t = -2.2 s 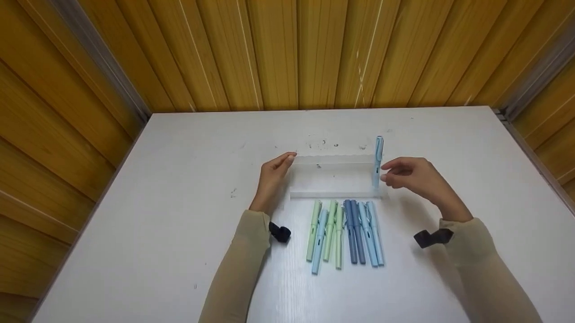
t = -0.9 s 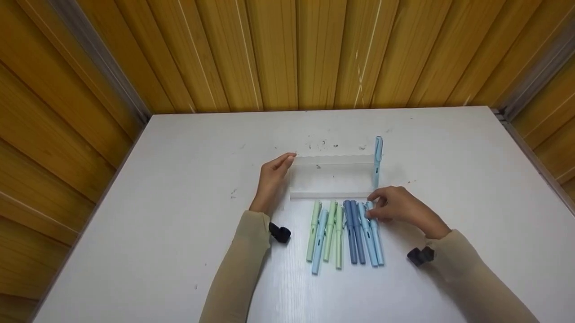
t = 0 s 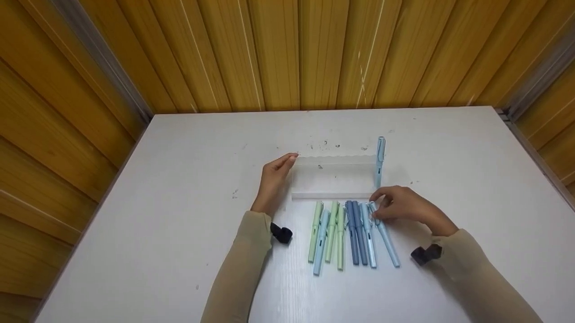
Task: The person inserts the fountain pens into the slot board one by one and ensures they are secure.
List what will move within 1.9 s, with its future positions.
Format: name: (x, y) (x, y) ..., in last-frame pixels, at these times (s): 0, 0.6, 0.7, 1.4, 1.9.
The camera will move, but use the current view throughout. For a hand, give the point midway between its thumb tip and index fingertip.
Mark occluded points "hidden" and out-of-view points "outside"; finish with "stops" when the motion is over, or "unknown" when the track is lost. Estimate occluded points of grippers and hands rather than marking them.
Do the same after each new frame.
light blue fountain pen: (385, 234) (384, 236) (384, 236) (386, 231) (385, 223)
right hand: (377, 213) (379, 214) (379, 214) (380, 207) (379, 197)

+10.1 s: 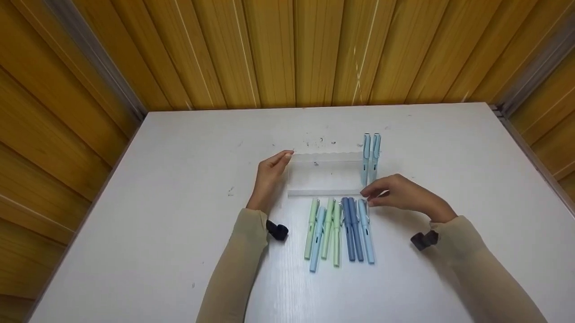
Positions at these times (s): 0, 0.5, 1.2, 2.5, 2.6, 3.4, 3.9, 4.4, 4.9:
light blue fountain pen: (367, 231) (366, 232) (365, 236) (360, 238) (360, 237) (362, 229) (365, 221) (367, 210) (369, 199)
right hand: (369, 204) (368, 208) (367, 214) (371, 216) (372, 215) (374, 204) (374, 195) (374, 184) (375, 169)

